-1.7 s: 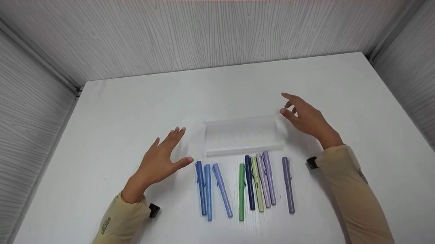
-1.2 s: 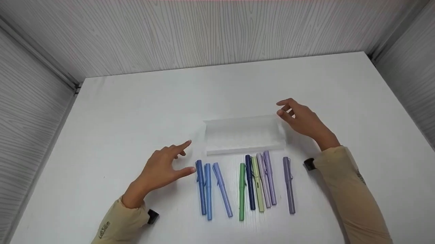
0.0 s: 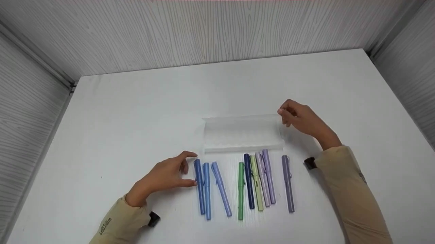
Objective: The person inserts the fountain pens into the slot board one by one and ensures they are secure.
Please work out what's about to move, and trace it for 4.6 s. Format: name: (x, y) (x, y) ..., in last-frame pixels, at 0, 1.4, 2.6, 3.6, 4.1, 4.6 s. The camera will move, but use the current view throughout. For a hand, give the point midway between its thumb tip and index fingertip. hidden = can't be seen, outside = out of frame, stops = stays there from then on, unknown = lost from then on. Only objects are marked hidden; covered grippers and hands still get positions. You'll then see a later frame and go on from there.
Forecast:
dark blue fountain pen: (200, 186) (196, 183) (201, 171) (202, 138) (203, 127) (206, 126)
left hand: (194, 168) (191, 165) (195, 150) (196, 124) (197, 116) (201, 115)

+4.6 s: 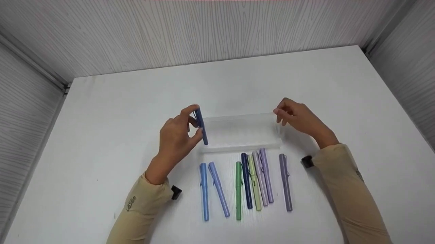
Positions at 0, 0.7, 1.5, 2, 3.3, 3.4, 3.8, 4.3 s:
left hand: (197, 115) (199, 114) (200, 112) (200, 123) (200, 168) (201, 169) (201, 171) (200, 173)

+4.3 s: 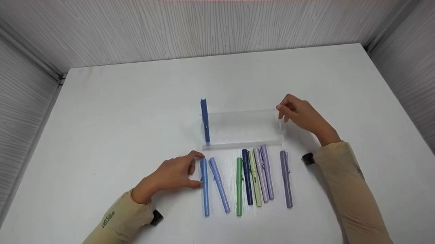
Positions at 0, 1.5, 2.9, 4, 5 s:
sky blue fountain pen: (205, 187) (202, 181) (206, 150) (207, 129) (212, 123)
left hand: (200, 169) (199, 160) (196, 132) (198, 118) (205, 112)

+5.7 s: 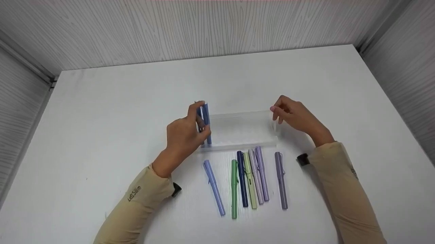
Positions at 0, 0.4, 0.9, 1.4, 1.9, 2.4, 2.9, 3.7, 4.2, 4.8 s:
left hand: (203, 111) (204, 110) (203, 107) (203, 113) (206, 123) (207, 138) (206, 152) (206, 167) stops

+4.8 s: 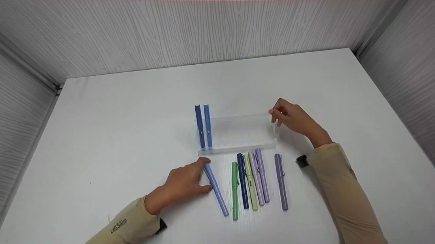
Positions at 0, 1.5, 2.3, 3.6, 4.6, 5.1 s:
periwinkle fountain pen: (216, 189) (208, 182) (212, 158) (213, 132) (214, 129) (215, 127)
left hand: (208, 171) (203, 160) (205, 139) (208, 122) (212, 119) (212, 116)

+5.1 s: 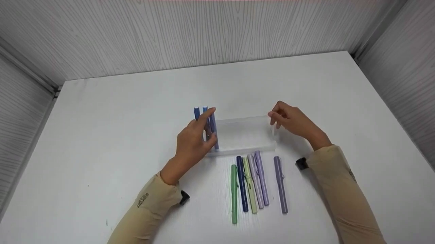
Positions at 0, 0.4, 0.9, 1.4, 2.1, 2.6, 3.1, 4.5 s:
left hand: (211, 118) (213, 115) (213, 112) (216, 122) (229, 147) (236, 163) (237, 170) (229, 170)

